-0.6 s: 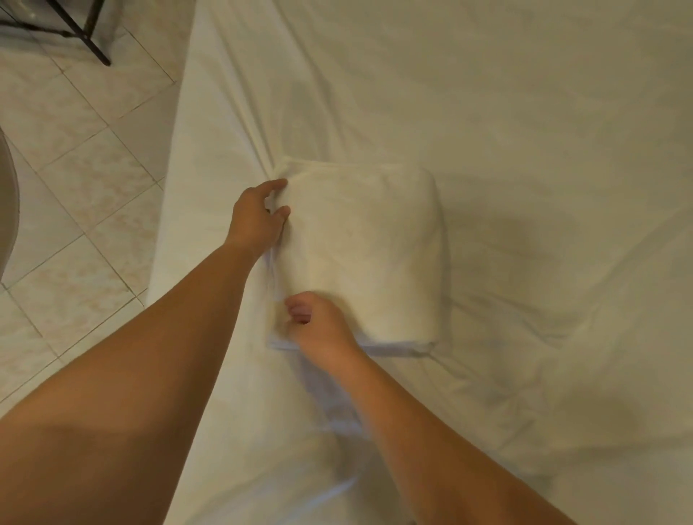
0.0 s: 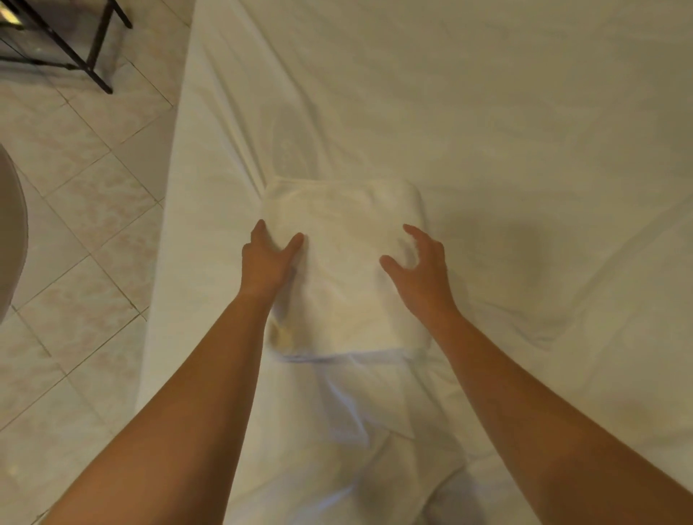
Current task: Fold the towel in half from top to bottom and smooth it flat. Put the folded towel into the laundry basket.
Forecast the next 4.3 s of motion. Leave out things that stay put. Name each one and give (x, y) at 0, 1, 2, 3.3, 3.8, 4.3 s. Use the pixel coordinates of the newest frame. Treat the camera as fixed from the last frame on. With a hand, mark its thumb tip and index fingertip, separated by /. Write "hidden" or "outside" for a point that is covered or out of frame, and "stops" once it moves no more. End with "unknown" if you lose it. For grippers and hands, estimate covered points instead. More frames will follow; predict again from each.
folded white towel: (346, 268) (351, 265) (351, 266) (399, 427) outside outside
left hand: (302, 235)/(262, 224) (305, 269)/(286, 223) (319, 267)/(292, 228) (328, 421)/(283, 350) outside outside
right hand: (385, 259)/(404, 229) (384, 265)/(404, 228) (371, 270)/(381, 240) (436, 398)/(438, 332) (494, 519)/(475, 431) outside

